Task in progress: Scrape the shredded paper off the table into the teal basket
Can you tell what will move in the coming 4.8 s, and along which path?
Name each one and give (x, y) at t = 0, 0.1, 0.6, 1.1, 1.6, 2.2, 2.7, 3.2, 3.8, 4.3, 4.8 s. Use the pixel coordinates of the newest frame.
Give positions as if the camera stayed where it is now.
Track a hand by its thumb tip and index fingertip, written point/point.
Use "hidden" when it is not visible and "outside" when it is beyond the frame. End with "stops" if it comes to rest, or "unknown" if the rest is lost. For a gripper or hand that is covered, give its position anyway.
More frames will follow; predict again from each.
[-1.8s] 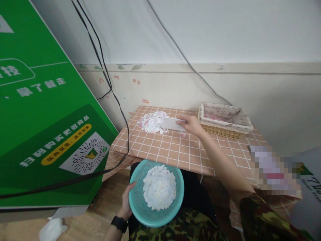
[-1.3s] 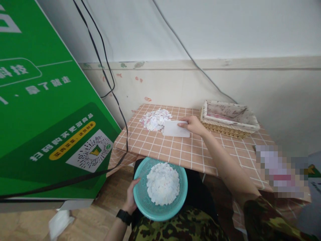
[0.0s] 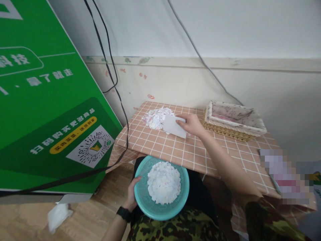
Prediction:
white plastic scraper: (175, 126) (174, 126) (183, 121) (181, 123) (184, 122) (182, 127) (182, 136) (182, 139) (168, 148) (179, 133) (167, 162)
left hand: (142, 177)/(145, 178) (141, 177)/(145, 178) (141, 179)/(144, 179) (141, 178)/(145, 178) (142, 178)/(144, 178) (141, 179)/(145, 178) (144, 178)/(147, 177) (141, 176)/(144, 174) (139, 173)/(142, 172) stops
right hand: (179, 121)/(175, 118) (177, 121)/(173, 118) (187, 117)/(183, 113) (187, 121)/(184, 117) (188, 119)/(186, 115) (188, 125)/(185, 121) (193, 138)/(189, 132) (192, 142)/(188, 136) (184, 154)/(177, 148) (189, 137)/(185, 132) (184, 166)/(176, 159)

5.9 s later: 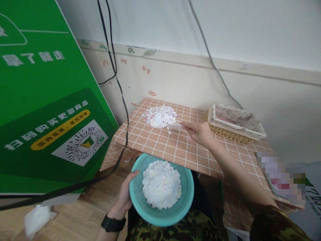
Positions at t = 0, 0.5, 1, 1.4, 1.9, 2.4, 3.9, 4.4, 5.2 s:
white plastic scraper: (177, 127) (175, 130) (173, 128) (174, 123) (179, 124) (180, 124) (176, 133) (182, 128) (180, 137)
right hand: (185, 127)/(180, 123) (185, 132)/(178, 129) (184, 134)/(177, 130) (185, 127)/(178, 123) (186, 124)/(182, 119) (188, 123)/(183, 120) (187, 136)/(181, 131) (190, 129)/(186, 124) (191, 140)/(186, 135)

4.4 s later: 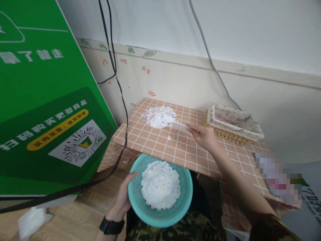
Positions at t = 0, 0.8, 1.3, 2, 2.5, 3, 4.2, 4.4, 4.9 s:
teal plastic basket: (160, 190) (160, 191) (160, 190) (159, 190) (163, 192) (161, 188) (172, 192) (171, 191) (167, 191)
white plastic scraper: (182, 129) (180, 138) (178, 144) (161, 140) (187, 129) (154, 120) (161, 119) (157, 121) (162, 126)
left hand: (139, 175)/(141, 174) (138, 175)/(141, 175) (138, 174)/(141, 174) (139, 177)/(141, 176) (143, 180)/(146, 179) (139, 179)/(143, 179) (147, 179)/(152, 181) (147, 179)/(152, 181) (143, 180)/(148, 180)
right hand: (189, 130)/(186, 125) (190, 140)/(186, 136) (190, 150)/(185, 146) (169, 155)/(161, 146) (193, 136)/(191, 128) (159, 117)/(155, 113) (165, 115)/(160, 113) (161, 119)/(155, 116) (169, 127)/(164, 125)

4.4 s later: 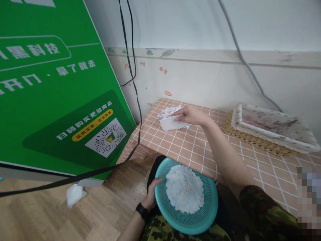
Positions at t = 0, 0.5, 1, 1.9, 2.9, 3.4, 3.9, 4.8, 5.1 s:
white plastic scraper: (173, 123) (178, 128) (159, 144) (218, 128) (160, 117) (155, 120) (153, 127) (143, 129) (157, 133)
right hand: (177, 120)/(171, 118) (185, 129)/(181, 127) (172, 153)/(162, 145) (227, 132)/(223, 126) (165, 115)/(162, 113) (160, 119)/(157, 119) (162, 128)/(159, 129) (138, 135)/(137, 127) (152, 142)/(151, 131)

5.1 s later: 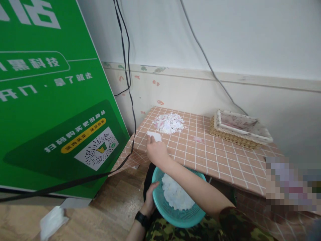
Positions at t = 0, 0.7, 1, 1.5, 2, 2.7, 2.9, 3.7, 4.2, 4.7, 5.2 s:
teal plastic basket: (180, 196) (177, 192) (172, 191) (173, 191) (175, 191) (181, 192) (183, 192) (183, 192) (176, 189) (169, 187) (169, 186)
white plastic scraper: (154, 137) (201, 135) (214, 135) (195, 133) (184, 126) (177, 125) (176, 127) (176, 129) (173, 135) (181, 137) (180, 132)
left hand: (159, 182)/(164, 182) (158, 182)/(161, 180) (154, 182)/(157, 180) (154, 182)/(157, 181) (155, 180)/(158, 181) (159, 180)/(164, 182) (160, 180)/(165, 181) (160, 180)/(165, 182) (154, 177)/(158, 178) (147, 175)/(150, 175) (146, 173)/(149, 173)
right hand: (151, 145)/(149, 135) (206, 137)/(205, 127) (218, 139)/(218, 129) (201, 132)/(199, 123) (188, 124)/(182, 119) (181, 123)/(175, 119) (180, 124)/(174, 120) (178, 127)/(172, 123) (178, 132)/(171, 130) (184, 133)/(177, 132) (182, 130)/(176, 127)

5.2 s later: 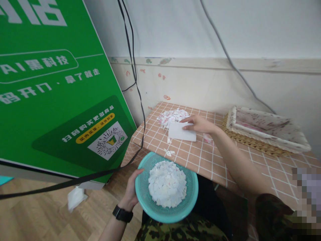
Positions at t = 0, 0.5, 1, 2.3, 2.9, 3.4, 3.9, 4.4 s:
teal plastic basket: (167, 187) (166, 187) (164, 186) (163, 185) (162, 185) (161, 185) (157, 183) (158, 183)
white plastic scraper: (182, 131) (181, 134) (181, 136) (176, 131) (184, 144) (175, 130) (175, 132) (172, 136)
left hand: (144, 170)/(148, 171) (144, 170)/(147, 171) (142, 170)/(145, 171) (141, 170)/(145, 171) (141, 170)/(145, 170) (140, 170)/(143, 170) stops
right hand: (185, 129)/(179, 125) (184, 131)/(178, 128) (185, 133)/(181, 130) (179, 130)/(176, 126) (187, 142)/(182, 138) (179, 128)/(177, 123) (179, 130)/(173, 125) (176, 135)/(169, 128)

